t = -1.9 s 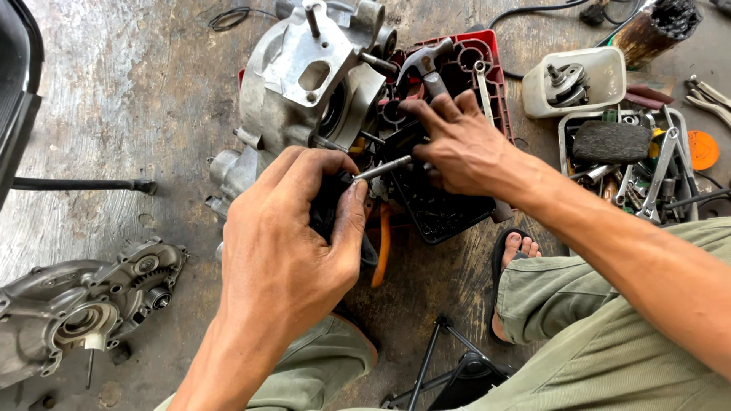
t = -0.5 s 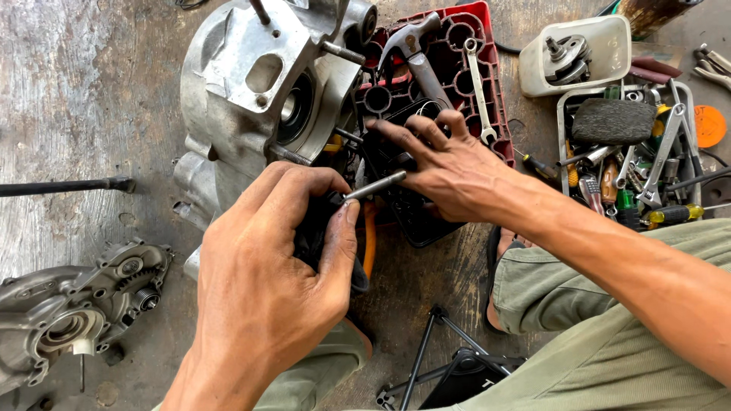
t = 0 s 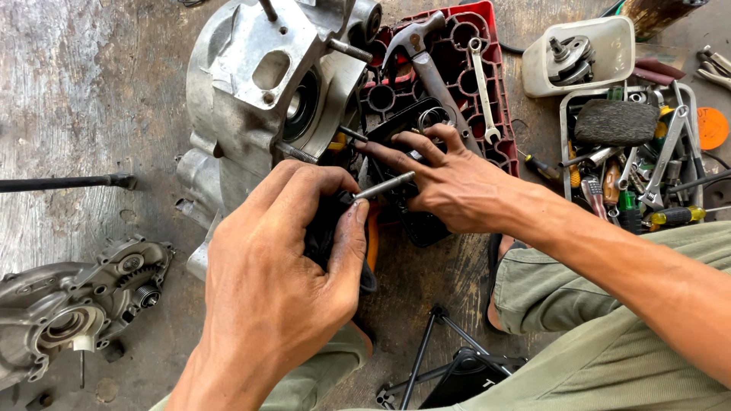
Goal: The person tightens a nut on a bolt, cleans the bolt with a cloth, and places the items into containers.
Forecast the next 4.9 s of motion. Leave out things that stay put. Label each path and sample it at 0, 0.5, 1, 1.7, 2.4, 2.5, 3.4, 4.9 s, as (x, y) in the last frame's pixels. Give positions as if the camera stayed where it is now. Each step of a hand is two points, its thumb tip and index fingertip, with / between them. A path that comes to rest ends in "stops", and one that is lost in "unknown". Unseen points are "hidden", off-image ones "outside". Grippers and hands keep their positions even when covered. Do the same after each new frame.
steel stud bolt: (384, 186) (384, 184) (387, 183) (390, 184) (420, 126) (448, 114) (475, 6) (452, 99)
black cloth rag: (327, 234) (334, 227) (346, 223) (344, 228) (411, 233) (429, 233) (561, 172) (473, 62)
left hand: (359, 208)/(353, 195) (358, 206)/(354, 197) (361, 205)/(358, 195) (361, 205)/(361, 195) (381, 165)/(373, 150) (408, 161)/(399, 139) (435, 55)/(431, 45) (431, 105)/(430, 99)
right hand: (432, 208)/(418, 215) (454, 195)/(427, 198) (443, 199)/(426, 204) (458, 189)/(424, 189) (437, 177)/(399, 152) (421, 224)/(387, 164) (456, 105)/(438, 102) (487, 96)/(473, 85)

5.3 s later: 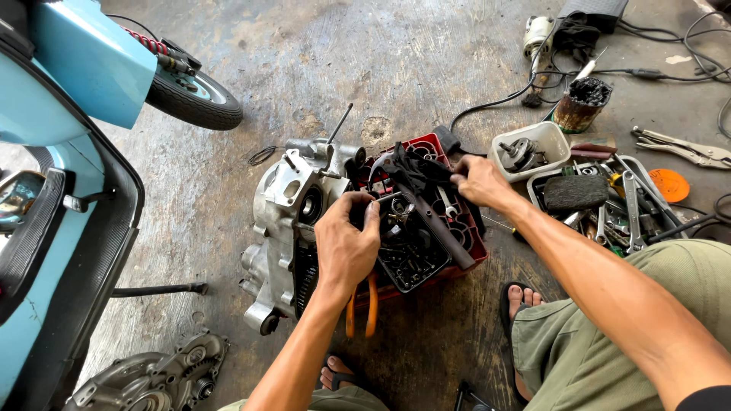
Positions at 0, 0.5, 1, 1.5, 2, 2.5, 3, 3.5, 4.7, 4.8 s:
black cloth rag: (420, 171) (442, 82) (402, 163) stops
left hand: (373, 205)/(373, 202) (381, 201)/(379, 198) (380, 203)/(380, 199) (389, 196)/(391, 193) (393, 195)/(395, 193) (369, 195)/(370, 184) (344, 201)/(350, 191) (325, 187)/(342, 189) (305, 226)/(325, 218) (306, 214)/(348, 208)
right hand: (452, 183)/(455, 180) (436, 51)/(428, 18) (416, 178)/(419, 176) (411, 196)/(407, 193) (411, 206)/(410, 202) (389, 217)/(386, 206) (389, 202)/(382, 202) (401, 141)/(394, 161) (467, 158)/(462, 144) (425, 154)/(429, 152)

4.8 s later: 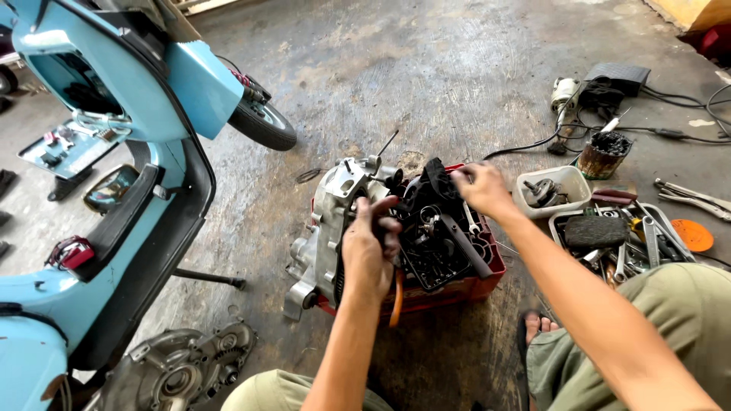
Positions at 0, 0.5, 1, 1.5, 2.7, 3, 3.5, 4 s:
black cloth rag: (435, 184) (460, 121) (616, 148) (510, 153) (474, 102) (460, 133) (450, 173) (456, 182)
left hand: (359, 200)/(392, 201) (409, 128)/(426, 154) (627, 77)/(552, 72) (484, 118)/(502, 127) (451, 130)/(477, 112) (450, 137)/(485, 128) (416, 198)/(452, 202) (241, 225)/(300, 156)
right hand: (456, 173)/(460, 174) (497, 81)/(475, 85) (570, 91)/(570, 65) (488, 167)/(481, 151) (463, 118)/(466, 88) (472, 97)/(454, 137) (442, 166)/(451, 155) (663, 100)/(565, 77)

